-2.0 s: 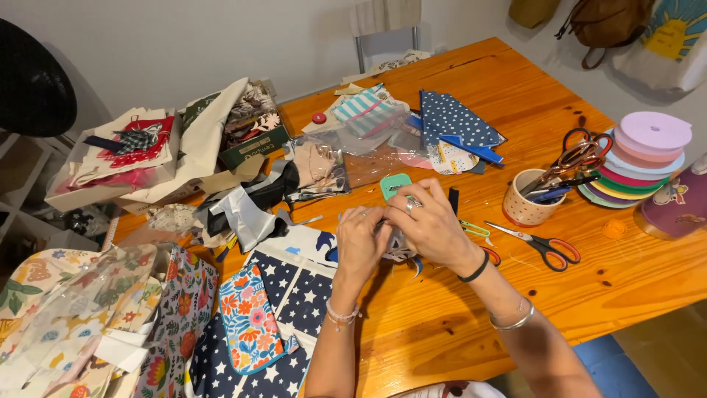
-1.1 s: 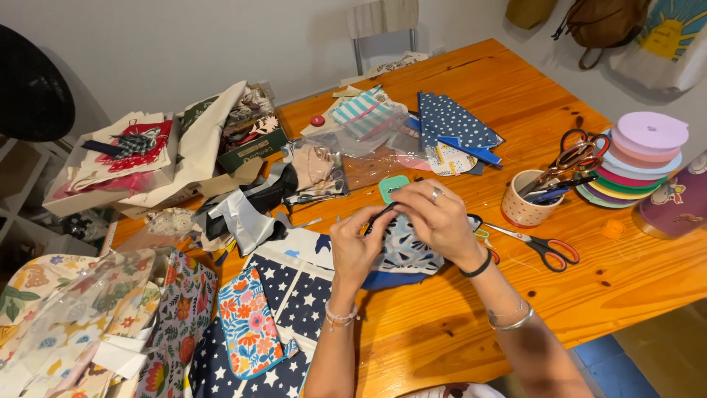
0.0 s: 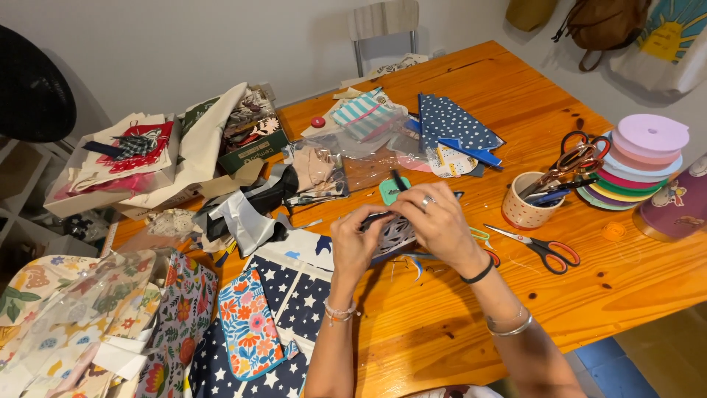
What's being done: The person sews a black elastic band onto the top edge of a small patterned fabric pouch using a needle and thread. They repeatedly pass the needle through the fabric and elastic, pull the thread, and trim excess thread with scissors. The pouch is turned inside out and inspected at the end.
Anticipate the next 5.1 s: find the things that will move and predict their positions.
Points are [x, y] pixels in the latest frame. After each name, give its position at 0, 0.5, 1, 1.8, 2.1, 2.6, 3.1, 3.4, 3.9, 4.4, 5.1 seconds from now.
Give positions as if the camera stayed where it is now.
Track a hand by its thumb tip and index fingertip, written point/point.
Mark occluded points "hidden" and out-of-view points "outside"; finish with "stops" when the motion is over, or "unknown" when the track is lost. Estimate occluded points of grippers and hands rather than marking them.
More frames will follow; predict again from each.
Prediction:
blue and white patterned fabric pouch: [394, 235] [394, 233] [403, 238] [404, 235] [405, 237] [393, 227] [389, 248] [381, 230] [412, 269] [406, 265] [417, 258]
black elastic band: [398, 182] [386, 196] [375, 199] [377, 198] [378, 198] [382, 201] [371, 187] [371, 186] [393, 195] [389, 204] [404, 198]
left hand: [390, 217]/[393, 214] [382, 215]/[387, 214] [391, 210]/[384, 209] [383, 210]/[382, 209] [391, 212]/[388, 210] [387, 207]/[380, 208] [370, 201]/[371, 206] [365, 201]/[368, 201] [380, 211]/[389, 212] [393, 218]/[395, 217] [397, 210]/[406, 196]
right hand: [400, 207]/[394, 209] [406, 198]/[407, 194] [407, 201]/[406, 197] [408, 199]/[410, 197] [403, 205]/[403, 203] [396, 203]/[396, 202] [386, 204]/[386, 204] [378, 204]/[373, 203] [387, 211]/[395, 195] [396, 203]/[381, 192] [410, 192]/[414, 183]

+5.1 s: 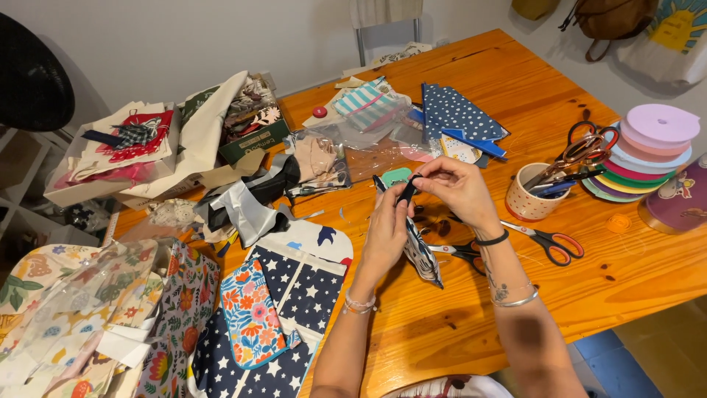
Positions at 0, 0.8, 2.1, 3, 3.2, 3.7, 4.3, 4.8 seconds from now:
blue and white patterned fabric pouch: [420, 250] [444, 241] [435, 246] [430, 260] [431, 260] [430, 260] [429, 264] [402, 270]
black elastic band: [408, 189] [435, 183] [413, 182] [432, 191] [427, 200] [423, 202] [425, 194] [407, 188]
left hand: [400, 202]/[410, 187] [415, 201]/[424, 176] [415, 192]/[390, 173] [423, 198]/[409, 189] [424, 199]/[414, 190] [423, 209]/[417, 175] [429, 198]/[434, 193] [406, 193]/[409, 187]
right hand: [414, 183]/[418, 174] [435, 166]/[441, 156] [439, 226]/[432, 208] [426, 193]/[424, 160] [426, 188]/[423, 182] [429, 190]/[428, 188] [435, 191]/[431, 187] [468, 231]/[459, 225]

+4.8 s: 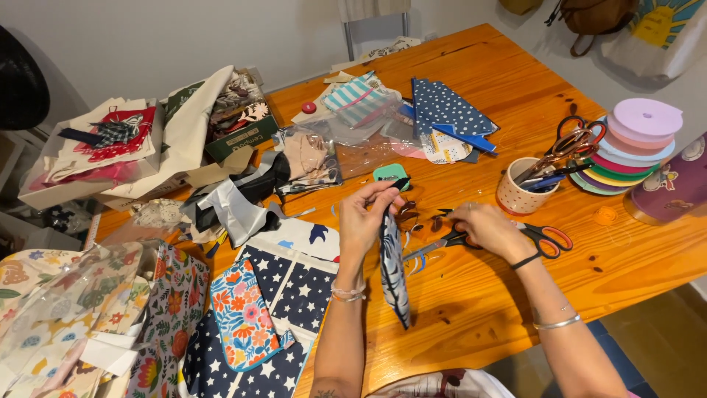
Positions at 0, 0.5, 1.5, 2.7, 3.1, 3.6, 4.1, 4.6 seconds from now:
blue and white patterned fabric pouch: [393, 268] [379, 267] [381, 270] [386, 270] [386, 270] [401, 252] [406, 242] [405, 228]
black elastic band: [398, 185] [394, 187] [412, 197] [409, 196] [407, 194] [394, 185] [385, 172] hidden
black and orange scissors: [449, 240] [441, 238] [437, 212] [435, 209] [435, 211] [456, 217] [491, 253] [491, 253]
left hand: [396, 190]/[400, 184] [394, 193]/[397, 188] [413, 203]/[421, 194] [408, 205]/[414, 195] [408, 203]/[413, 194] [394, 193]/[398, 186] [385, 177]/[379, 178] [401, 188]/[399, 188]
right hand: [458, 226]/[449, 221] [466, 242]/[453, 232] [434, 270]/[427, 203] [426, 252]/[425, 207] [424, 249]/[425, 207] [457, 245]/[465, 220] [440, 260]/[430, 195] [418, 190]/[411, 187]

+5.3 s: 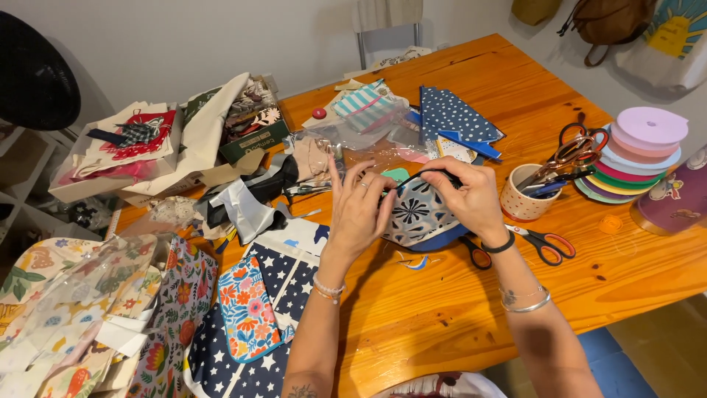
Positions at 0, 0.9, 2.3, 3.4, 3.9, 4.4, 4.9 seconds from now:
blue and white patterned fabric pouch: [422, 216] [419, 216] [393, 182] [411, 235] [411, 234] [402, 204] [347, 189]
black elastic band: hidden [367, 178] [376, 157] [390, 190] [371, 188] [356, 191] [379, 214]
left hand: [396, 191]/[393, 189] [397, 189]/[396, 188] [396, 203]/[401, 198] [391, 205]/[383, 189] [372, 201]/[370, 199] [379, 202]/[382, 196] [391, 200]/[390, 199]
right hand: [425, 172]/[421, 172] [414, 191]/[408, 183] [407, 211]/[401, 214] [426, 195]/[430, 186] [418, 199]/[421, 193] [417, 182]/[422, 174] [408, 196]/[400, 188]

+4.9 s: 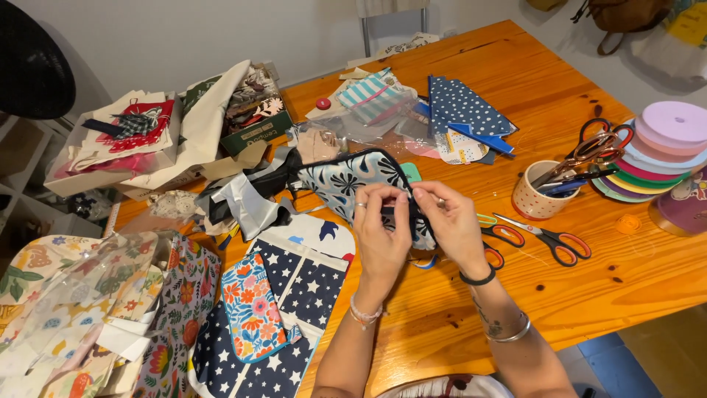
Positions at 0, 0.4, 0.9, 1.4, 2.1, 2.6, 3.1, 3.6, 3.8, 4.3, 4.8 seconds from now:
blue and white patterned fabric pouch: [356, 184] [366, 186] [369, 187] [394, 235] [407, 231] [407, 234] [407, 231] [405, 237] stops
black elastic band: [389, 210] [385, 217] [405, 214] [425, 211] [442, 212] [422, 215] hidden hidden hidden hidden hidden
green thread snips: [486, 220] [486, 220] [486, 220] [486, 220] [490, 158] [436, 203] [429, 205] [443, 202] [443, 201] [454, 202] [450, 202]
left hand: [402, 195]/[401, 194] [401, 198]/[397, 203] [399, 198]/[396, 201] [393, 213]/[380, 207] [403, 214]/[406, 199] [404, 216]/[410, 203] [406, 220]/[414, 207] [409, 216]/[415, 203] stops
right hand: [419, 191]/[410, 182] [411, 202]/[403, 197] [410, 201]/[401, 199] [462, 185]/[460, 178] [495, 172]/[494, 148] [432, 213]/[420, 192] [441, 207]/[418, 195] stops

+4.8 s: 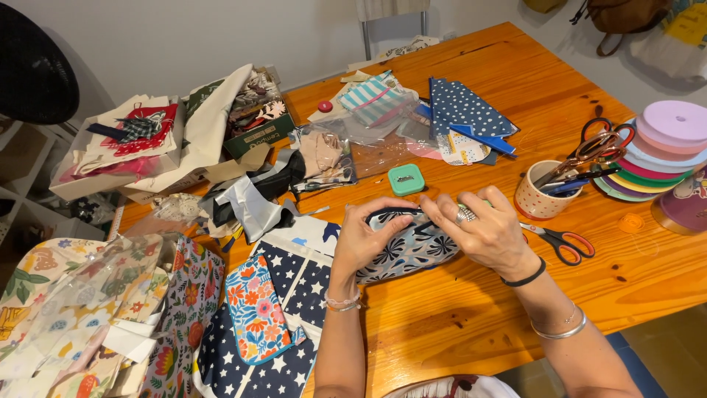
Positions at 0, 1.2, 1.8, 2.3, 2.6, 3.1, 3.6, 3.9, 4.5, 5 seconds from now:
blue and white patterned fabric pouch: [407, 244] [408, 243] [412, 237] [411, 231] [407, 228] [415, 240] stops
green thread snips: [453, 207] [432, 204] [436, 206] [438, 212] [438, 211] [441, 202] [434, 199] [443, 191] [433, 187] [441, 188]
left hand: [415, 217]/[419, 202] [413, 215]/[416, 201] [415, 221]/[417, 207] [412, 221]/[418, 211] [409, 217]/[414, 210] [421, 216]/[420, 208] [421, 215]/[417, 208] [418, 211]/[415, 202] [409, 206]/[412, 198] [410, 203]/[410, 193]
right hand: [441, 209]/[422, 199] [439, 198]/[427, 190] [434, 210]/[423, 198] [429, 213]/[418, 200] [423, 213]/[415, 198] [427, 211]/[418, 190] [431, 204]/[417, 188] [428, 204]/[419, 181] [429, 196]/[420, 178] [439, 186]/[424, 171]

